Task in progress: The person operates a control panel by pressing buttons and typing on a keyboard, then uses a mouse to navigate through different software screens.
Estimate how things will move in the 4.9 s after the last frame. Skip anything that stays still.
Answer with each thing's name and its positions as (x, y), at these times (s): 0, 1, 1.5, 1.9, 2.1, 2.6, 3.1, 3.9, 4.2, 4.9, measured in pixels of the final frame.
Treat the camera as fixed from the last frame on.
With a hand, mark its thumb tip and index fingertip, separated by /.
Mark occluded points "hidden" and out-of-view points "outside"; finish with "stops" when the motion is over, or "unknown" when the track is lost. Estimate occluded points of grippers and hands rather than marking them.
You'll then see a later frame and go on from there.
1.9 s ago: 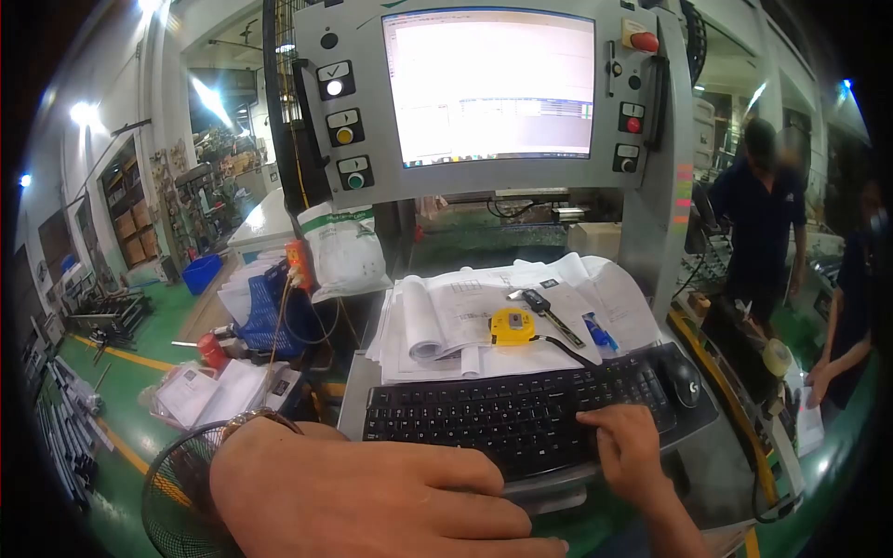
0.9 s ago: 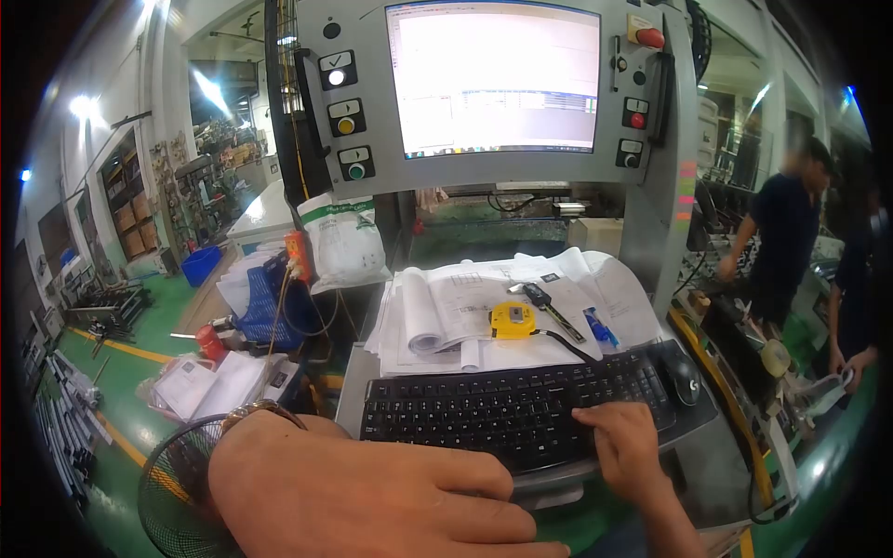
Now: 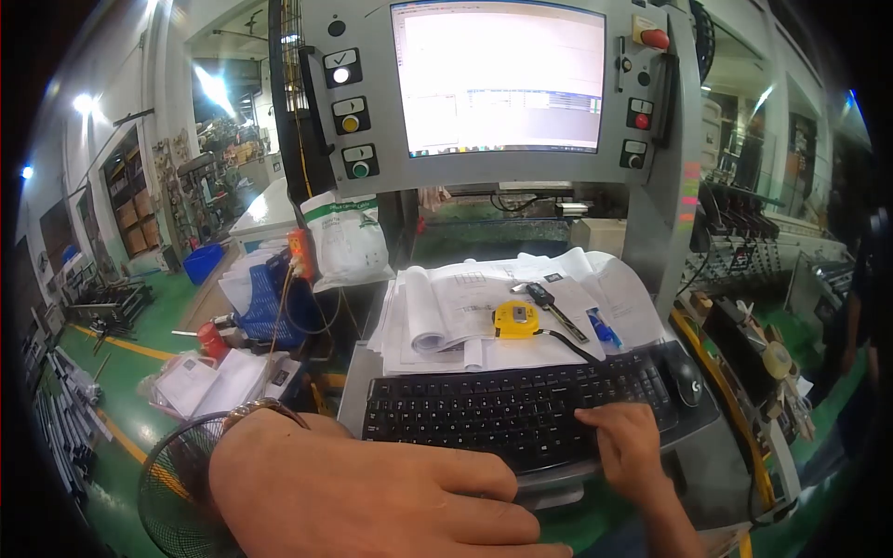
left hand: outside outside outside outside outside outside outside outside outside/(626, 554) outside

